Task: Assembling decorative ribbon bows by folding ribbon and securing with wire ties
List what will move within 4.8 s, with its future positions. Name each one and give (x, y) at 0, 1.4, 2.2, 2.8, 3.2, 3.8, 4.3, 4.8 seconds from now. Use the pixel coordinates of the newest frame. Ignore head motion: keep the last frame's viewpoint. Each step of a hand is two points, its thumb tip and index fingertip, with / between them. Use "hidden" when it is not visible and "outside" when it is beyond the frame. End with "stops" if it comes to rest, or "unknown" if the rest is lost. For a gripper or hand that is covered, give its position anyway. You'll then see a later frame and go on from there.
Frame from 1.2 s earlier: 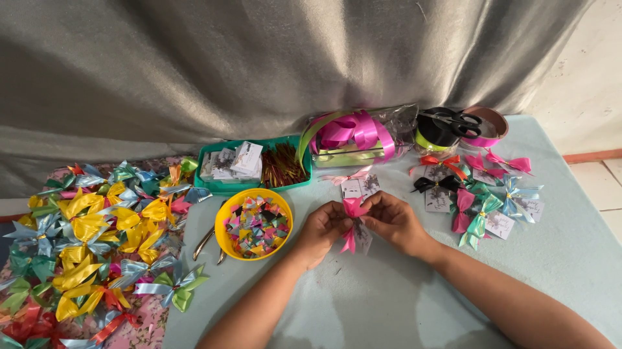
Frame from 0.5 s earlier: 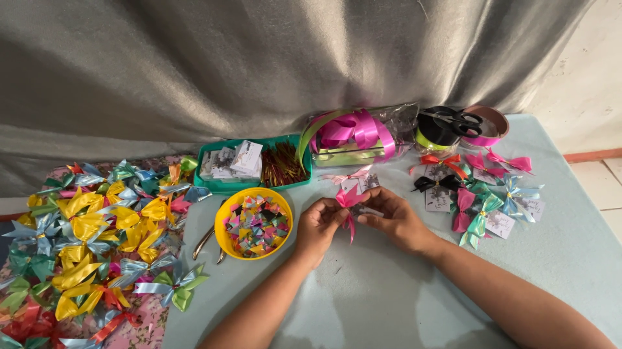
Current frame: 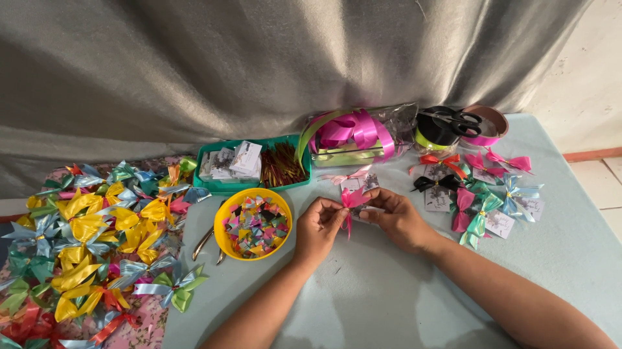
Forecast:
hot pink ribbon bow with card packet: (353, 207) (355, 213) (357, 212) (356, 211) (356, 209) (355, 216) (359, 219) (353, 209)
left hand: (346, 210)/(341, 209) (351, 213)/(346, 215) (348, 213)/(341, 210) (348, 211)/(344, 209) (347, 213)/(350, 213) (350, 214)/(347, 217) (353, 219)/(349, 219) (340, 209)/(339, 210)

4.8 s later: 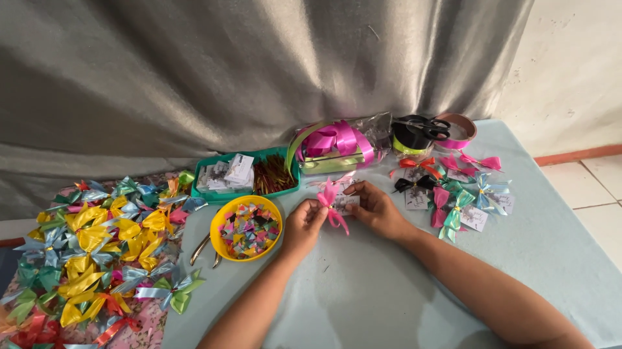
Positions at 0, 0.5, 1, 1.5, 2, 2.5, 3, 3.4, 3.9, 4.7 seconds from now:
hot pink ribbon bow with card packet: (335, 206) (331, 208) (330, 207) (328, 199) (365, 152) (473, 104) (508, 141) (497, 164) (509, 188) (509, 188)
pale pink ribbon bow with card packet: (338, 181) (338, 181) (338, 181) (338, 181) (338, 181) (338, 181) (338, 181) (338, 181) (338, 181) (332, 196)
left hand: (326, 209)/(325, 210) (330, 216)/(326, 209) (325, 216)/(324, 201) (319, 208)/(318, 194) (322, 209)/(318, 193) (325, 214)/(326, 200) (327, 215)/(329, 204) (325, 214)/(328, 204) (317, 210)/(310, 196) (319, 212)/(314, 195)
right hand: (347, 209)/(346, 193) (348, 204)/(348, 193) (350, 201)/(349, 196) (352, 201)/(349, 199) (394, 164)/(390, 160) (507, 127)/(489, 118) (532, 142)/(521, 139) (490, 157)/(503, 156) (405, 178)/(403, 166) (344, 193)/(341, 191)

